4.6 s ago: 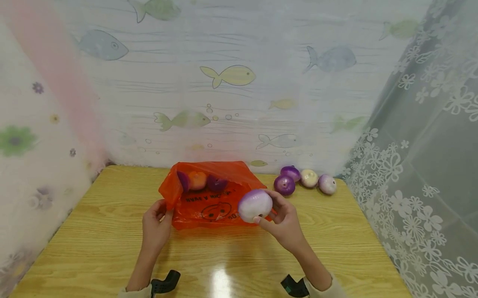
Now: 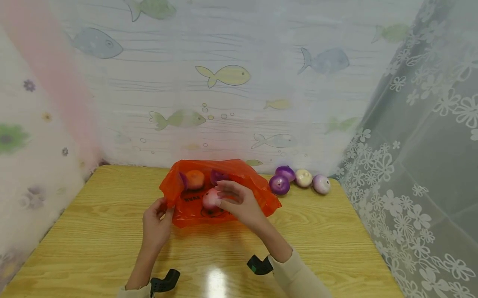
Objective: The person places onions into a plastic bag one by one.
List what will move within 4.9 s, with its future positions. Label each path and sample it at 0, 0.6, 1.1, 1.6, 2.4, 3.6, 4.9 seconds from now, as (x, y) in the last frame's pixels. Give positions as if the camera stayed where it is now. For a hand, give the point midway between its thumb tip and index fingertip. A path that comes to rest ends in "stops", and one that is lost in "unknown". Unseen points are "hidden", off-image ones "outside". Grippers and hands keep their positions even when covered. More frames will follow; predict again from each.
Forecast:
purple onion with white patches: (279, 185) (279, 185) (279, 185) (279, 185) (278, 183) (279, 186) (275, 201)
right hand: (215, 193) (259, 182) (284, 187) (286, 189) (278, 182) (280, 186) (275, 200)

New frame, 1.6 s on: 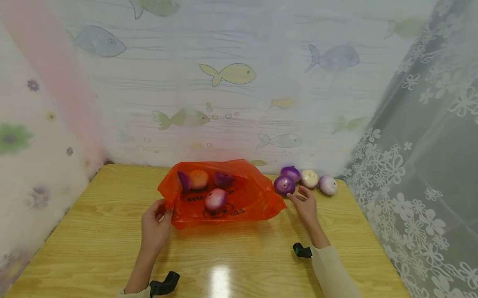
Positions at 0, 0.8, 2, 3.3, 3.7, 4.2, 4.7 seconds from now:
purple onion with white patches: (285, 185) (283, 185) (285, 188) (282, 205) (250, 219) (227, 202) (206, 190)
right hand: (291, 190) (283, 183) (285, 187) (280, 203) (251, 214) (227, 198) (205, 186)

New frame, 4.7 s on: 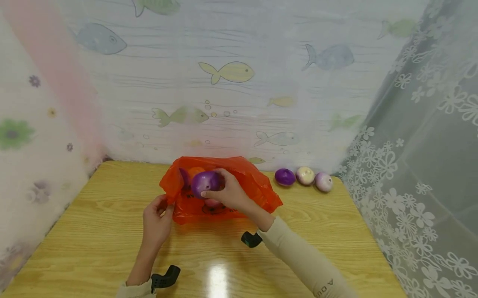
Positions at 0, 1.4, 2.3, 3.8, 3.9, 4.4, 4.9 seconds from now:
right hand: (204, 182) (201, 170) (205, 174) (282, 200) (293, 199) (318, 194) (326, 185)

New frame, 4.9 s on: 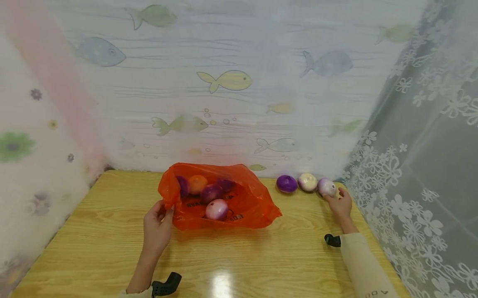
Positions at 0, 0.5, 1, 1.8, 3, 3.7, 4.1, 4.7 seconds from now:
pale lavender onion: (327, 188) (327, 188) (326, 189) (328, 186) (293, 199) (256, 219) (230, 225) (216, 203)
right hand: (330, 191) (326, 187) (326, 186) (328, 184) (292, 199) (256, 217) (229, 222) (213, 201)

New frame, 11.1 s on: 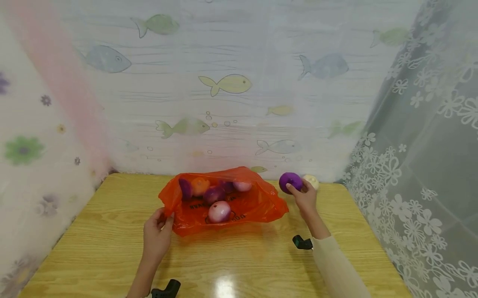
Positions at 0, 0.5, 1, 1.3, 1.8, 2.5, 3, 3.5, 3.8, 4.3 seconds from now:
deep purple onion: (291, 183) (290, 177) (273, 193) (255, 205) (227, 211) (205, 199) (200, 193) (197, 193) (195, 194) (196, 206)
right hand: (292, 181) (293, 177) (275, 192) (256, 203) (229, 207) (203, 194) (195, 191) (190, 192) (189, 194) (192, 190)

